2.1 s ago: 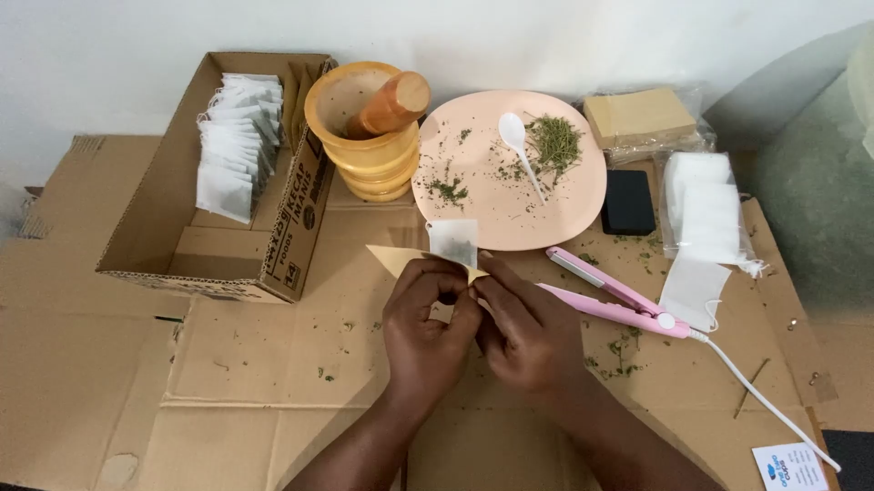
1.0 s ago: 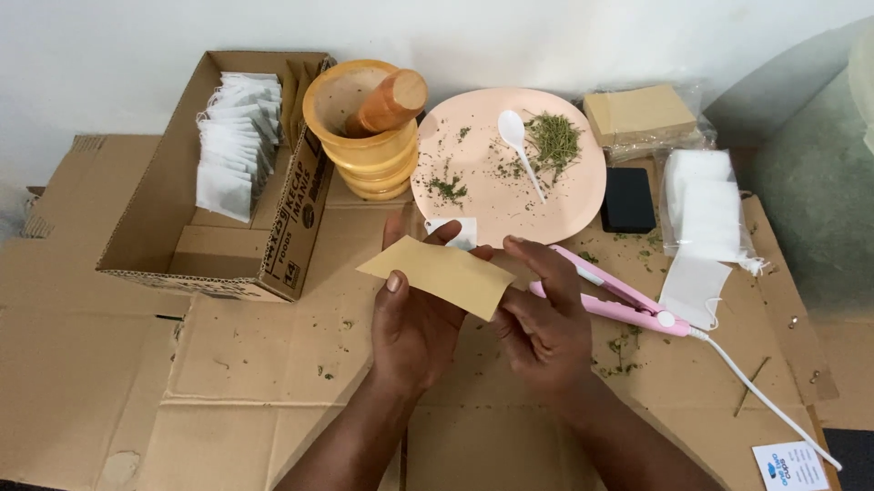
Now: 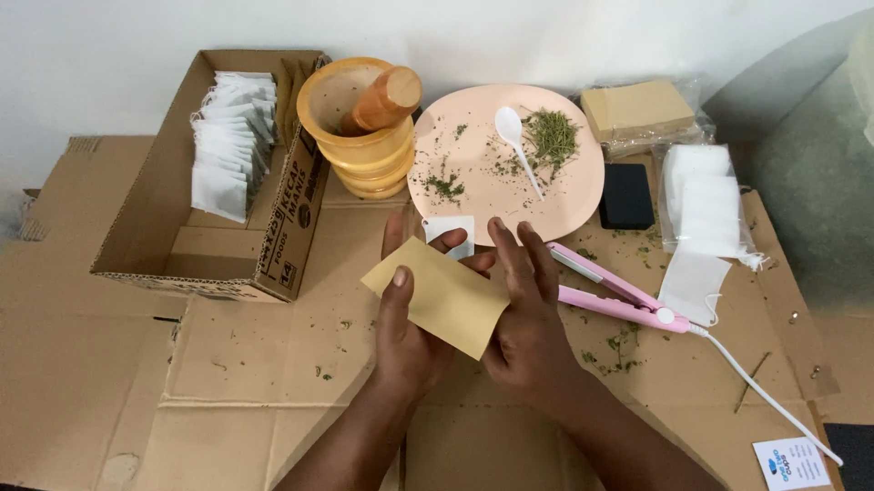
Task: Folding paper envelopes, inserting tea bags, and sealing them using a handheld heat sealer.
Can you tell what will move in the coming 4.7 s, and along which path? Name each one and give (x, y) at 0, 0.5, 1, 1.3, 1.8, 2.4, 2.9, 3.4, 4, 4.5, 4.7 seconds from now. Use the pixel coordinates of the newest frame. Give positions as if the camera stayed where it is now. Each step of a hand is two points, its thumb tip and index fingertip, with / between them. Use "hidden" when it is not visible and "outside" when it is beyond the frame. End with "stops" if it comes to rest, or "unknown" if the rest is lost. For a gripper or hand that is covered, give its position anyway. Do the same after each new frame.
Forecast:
brown paper envelope: (438, 296) (427, 293) (397, 274) (418, 281) (435, 285) (434, 291) (429, 289) (392, 272) (365, 258) stops
filled white tea bag: (451, 236) (451, 236) (451, 236) (451, 236) (451, 236) (451, 236) (451, 236) (451, 236) (451, 236) (431, 262) (430, 283)
left hand: (403, 271)/(400, 209) (391, 260)/(399, 204) (337, 248)/(359, 209) (354, 248)/(393, 208) (377, 247)/(420, 214) (372, 239)/(406, 216) (397, 240)/(404, 218) (346, 228)/(367, 213) (308, 224)/(329, 214) stops
right hand: (468, 311)/(459, 281) (460, 323)/(449, 287) (447, 335)/(441, 309) (445, 338)/(445, 320) (466, 335)/(463, 313) (447, 343)/(437, 292) (450, 334)/(444, 306) (456, 334)/(440, 307) (465, 265)/(452, 220) (454, 235)/(450, 221) (469, 259)/(463, 248)

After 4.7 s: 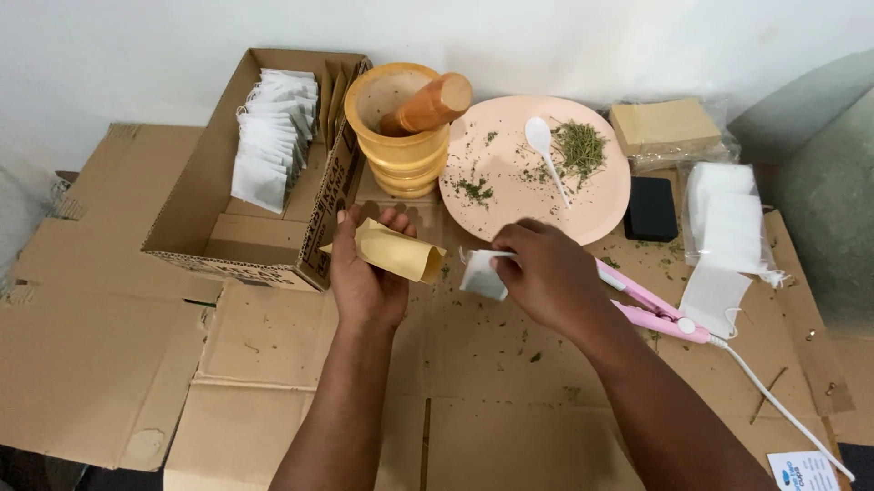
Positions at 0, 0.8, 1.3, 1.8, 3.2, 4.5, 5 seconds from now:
brown paper envelope: (395, 252) (405, 254) (406, 254) (404, 254) (419, 260) stops
filled white tea bag: (486, 273) (511, 277) (498, 277) (480, 287) (481, 284) (467, 300) hidden
left hand: (344, 216)/(359, 210) (358, 215)/(372, 210) (362, 218)/(376, 211) (353, 219)/(372, 212) (372, 220)/(391, 215) (369, 223)/(397, 213) (373, 226)/(405, 210)
right hand: (501, 259)/(494, 249) (519, 273)/(519, 266) (496, 279)/(503, 275) (480, 303)/(491, 297) (475, 289)/(479, 277) (471, 317)/(451, 298) (482, 330)/(455, 301)

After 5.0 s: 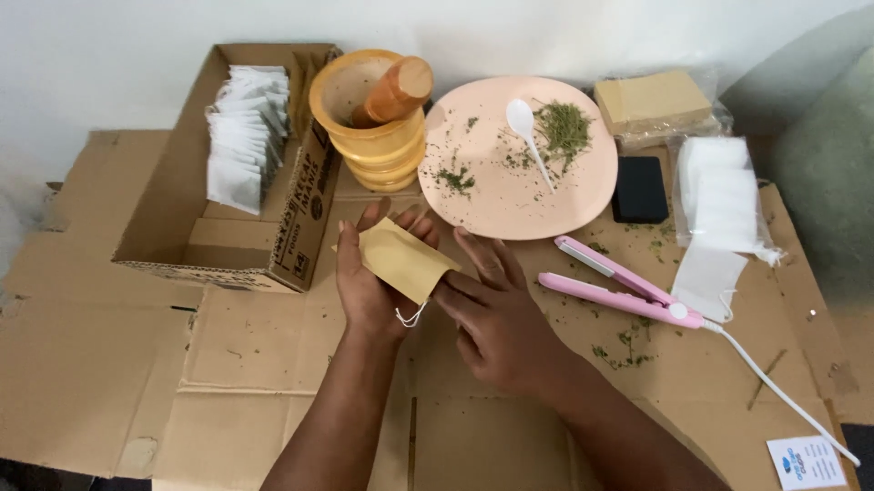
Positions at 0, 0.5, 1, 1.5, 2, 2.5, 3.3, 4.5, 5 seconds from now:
brown paper envelope: (402, 259) (412, 263) (403, 259) (404, 261) (397, 259) (411, 248) (483, 260) (470, 290) (468, 293)
left hand: (345, 222)/(380, 204) (356, 225)/(394, 201) (338, 226)/(377, 204) (336, 227)/(384, 201) (326, 228)/(373, 200) (348, 233)/(375, 198) (472, 274)/(464, 229) (470, 256)/(470, 253) (453, 248)/(463, 253)
right hand: (462, 325)/(432, 296) (453, 324)/(447, 305) (434, 311)/(426, 293) (439, 297)/(447, 306) (444, 327)/(434, 289) (473, 271)/(471, 251) (529, 245)/(534, 217) (506, 256)/(516, 232) (503, 255)/(513, 235)

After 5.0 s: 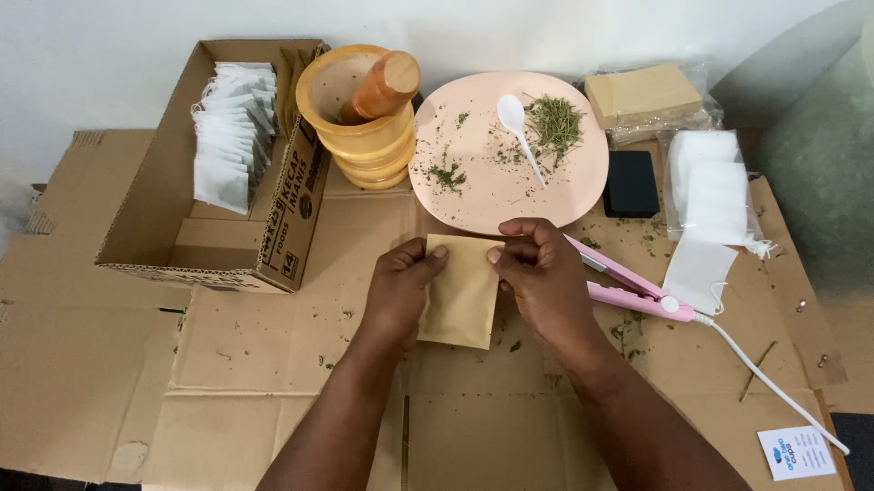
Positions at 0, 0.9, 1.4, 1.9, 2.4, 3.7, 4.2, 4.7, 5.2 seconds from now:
brown paper envelope: (460, 291) (463, 291) (460, 292) (455, 289) (461, 296) (481, 313) (491, 319) stops
pink handheld heat sealer: (617, 285) (617, 285) (617, 285) (605, 280) (598, 280) (569, 298) (565, 299) stops
left hand: (444, 246)/(455, 250) (438, 245)/(448, 251) (435, 247)/(447, 254) (433, 245)/(422, 272) (443, 252)/(437, 271) (469, 265)/(476, 271) (485, 271)/(483, 268) (490, 278)/(477, 275) (484, 275)/(475, 275)
right hand: (494, 253)/(505, 232) (498, 250)/(513, 232) (495, 258)/(506, 233) (562, 274)/(572, 249) (592, 299)/(567, 244) (540, 297)/(523, 265) (534, 297)/(517, 268) stops

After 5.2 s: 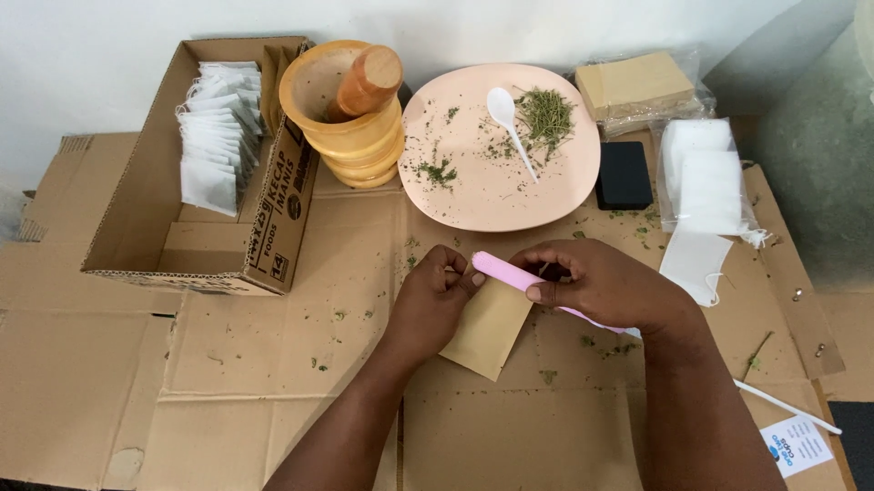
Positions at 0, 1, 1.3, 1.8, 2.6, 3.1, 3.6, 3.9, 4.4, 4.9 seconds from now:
left hand: (476, 272)/(467, 271) (475, 271)/(467, 271) (483, 268)/(482, 259) stops
right hand: (525, 289)/(508, 264) (522, 290)/(508, 265) (523, 289)/(508, 265) (522, 290)/(510, 268) (517, 295)/(504, 273) (523, 295)/(516, 288) stops

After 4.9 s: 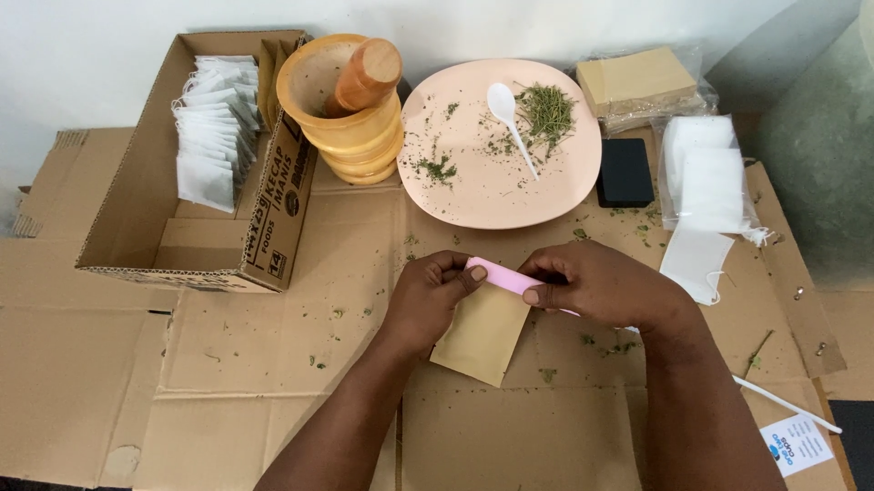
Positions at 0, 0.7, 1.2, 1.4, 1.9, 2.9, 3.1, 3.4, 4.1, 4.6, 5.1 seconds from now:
brown paper envelope: (482, 326) (482, 327) (482, 326) (483, 326) (483, 326) (482, 326) (481, 326) (483, 326) (482, 326) (481, 312) (473, 298)
pink handheld heat sealer: (548, 295) (548, 294) (547, 294) (548, 294) (548, 295) (547, 293) (546, 293) (548, 295) (547, 294) (553, 283) (604, 241)
left hand: (482, 266)/(483, 263) (481, 266)/(482, 263) (482, 266)/(483, 263) (484, 267)/(486, 264) (481, 266)/(481, 262) (483, 266)/(484, 261) (483, 265)/(483, 261) (482, 265)/(482, 263) (484, 265)/(486, 263) (492, 284)/(479, 237) (470, 262)/(474, 252)
right hand: (523, 297)/(518, 290) (523, 296)/(519, 291) (523, 293)/(517, 288) (522, 295)/(518, 292) (524, 295)/(519, 290) (523, 294)/(518, 289) (522, 294)/(519, 289) (521, 297)/(519, 292) (523, 294)/(517, 289) (527, 287)/(522, 263) (583, 253)/(581, 221)

